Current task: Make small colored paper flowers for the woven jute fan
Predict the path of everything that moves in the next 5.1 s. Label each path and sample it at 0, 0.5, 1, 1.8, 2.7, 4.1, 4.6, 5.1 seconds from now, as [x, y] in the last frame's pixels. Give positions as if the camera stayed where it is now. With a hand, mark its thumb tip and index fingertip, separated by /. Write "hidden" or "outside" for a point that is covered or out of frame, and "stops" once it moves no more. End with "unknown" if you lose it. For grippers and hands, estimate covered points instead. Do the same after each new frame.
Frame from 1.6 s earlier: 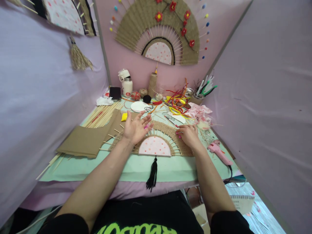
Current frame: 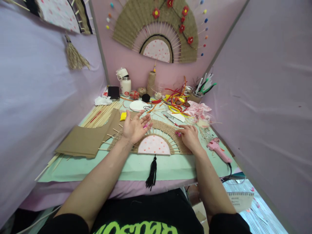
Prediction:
small plastic bag of pink clay: [145, 127] [145, 127] [145, 127] [145, 127] [145, 127] [150, 127] [151, 129] [151, 130]
left hand: [127, 109]/[144, 110] [128, 109]/[144, 111] [128, 109]/[144, 111] [128, 109]/[145, 111] [131, 107]/[143, 111] [153, 130]/[156, 124] [154, 132]/[155, 130] [153, 132]/[155, 130]
right hand: [182, 132]/[175, 132] [183, 132]/[178, 131] [181, 133]/[179, 130] [185, 135]/[180, 133] [183, 133]/[180, 128] [156, 130]/[154, 127] [155, 131]/[153, 130] [155, 133]/[156, 133]

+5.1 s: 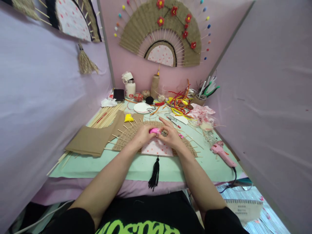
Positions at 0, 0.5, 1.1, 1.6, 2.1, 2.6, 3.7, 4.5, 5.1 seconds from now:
small plastic bag of pink clay: [155, 131] [154, 129] [148, 128] hidden hidden hidden hidden hidden hidden
tiny pink clay piece: hidden hidden [164, 125] [157, 125] [187, 121] [177, 121] [151, 123] hidden hidden
left hand: [157, 134]/[159, 131] [156, 131]/[157, 127] [150, 130]/[149, 125] [160, 126]/[159, 127] [155, 123]/[154, 119] [152, 118]/[153, 121] [144, 120]/[147, 113] [128, 110]/[146, 109] [131, 112]/[147, 111]
right hand: [159, 134]/[159, 134] [165, 128]/[165, 128] [164, 125]/[163, 125] [158, 132]/[156, 125] [188, 118]/[188, 117] [177, 121]/[176, 120] [153, 124]/[149, 124] [142, 133]/[141, 122] [142, 133]/[140, 124]

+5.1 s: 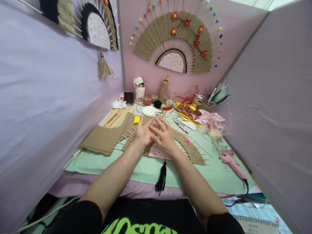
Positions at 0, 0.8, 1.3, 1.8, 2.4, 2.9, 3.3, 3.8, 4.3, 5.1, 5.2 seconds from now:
tiny pink clay piece: hidden hidden hidden hidden hidden [150, 131] [150, 129] [153, 130] [156, 131] [188, 140] [188, 140]
right hand: [151, 135]/[149, 126] [151, 137]/[150, 126] [152, 137]/[150, 127] [151, 137]/[150, 124] [147, 142]/[146, 129] [150, 137]/[148, 131] [149, 136]/[148, 128] [149, 138]/[147, 127] [158, 131]/[155, 130] [189, 140]/[187, 140] [189, 140]/[188, 141]

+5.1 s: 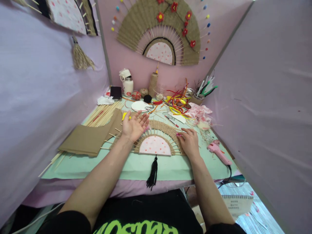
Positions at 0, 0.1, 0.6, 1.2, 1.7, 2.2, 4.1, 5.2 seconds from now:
small plastic bag of yellow clay: [125, 116] [125, 116] [125, 116] [125, 116] [125, 116] [125, 116] [125, 116] [149, 123]
left hand: [131, 110]/[141, 110] [131, 110]/[141, 110] [131, 110]/[141, 110] [131, 110]/[142, 110] [131, 110]/[141, 109] [132, 110]/[142, 110] [143, 126]/[144, 133] [150, 127]/[152, 114]
right hand: [179, 134]/[177, 134] [179, 134]/[177, 135] [179, 135]/[177, 135] [183, 138]/[178, 135] [182, 138]/[178, 133] [181, 138]/[178, 132] [143, 106]/[141, 107] [153, 118]/[153, 122]

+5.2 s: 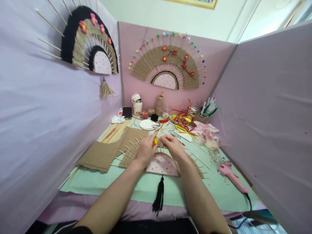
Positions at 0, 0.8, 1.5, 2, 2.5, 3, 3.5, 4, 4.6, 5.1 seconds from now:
left hand: [157, 144]/[159, 132] [158, 145]/[163, 133] [158, 144]/[160, 133] [158, 144]/[161, 134] [160, 139]/[158, 145] [159, 140]/[159, 146] [160, 139]/[158, 147] [157, 140]/[155, 147] [163, 148]/[164, 137] [161, 145]/[162, 139]
right hand: [160, 136]/[160, 139] [162, 141]/[162, 142] [162, 142]/[164, 144] [162, 143]/[162, 144] [160, 141]/[160, 143] [158, 139]/[160, 144] [159, 137]/[161, 144] [162, 139]/[166, 145] [165, 140]/[167, 145] [163, 141]/[162, 141]

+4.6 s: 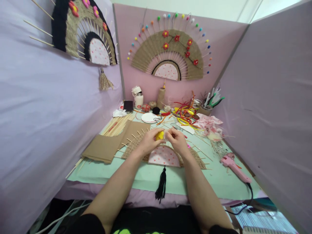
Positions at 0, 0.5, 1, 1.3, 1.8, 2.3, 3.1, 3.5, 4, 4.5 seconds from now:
small plastic bag of yellow clay: [161, 135] [159, 134] [160, 136] [159, 136] [159, 135] [158, 136] [164, 154] stops
tiny yellow clay piece: hidden hidden hidden hidden hidden hidden [171, 132] [165, 132] [158, 132] [158, 131]
left hand: [165, 141]/[165, 130] [162, 137]/[163, 132] [163, 138]/[164, 134] [162, 138]/[164, 133] [161, 137]/[163, 132] [162, 137]/[163, 133] [167, 160]/[169, 151] [165, 135]/[166, 138] [161, 133]/[159, 131] [160, 130]/[158, 128]
right hand: [166, 133]/[168, 138] [164, 134]/[163, 134] [164, 136]/[162, 135] [164, 137]/[163, 137] [163, 136]/[163, 138] [163, 136]/[162, 136] [172, 131]/[171, 132] [161, 136]/[160, 136] [164, 134]/[163, 129] [165, 133]/[163, 131]

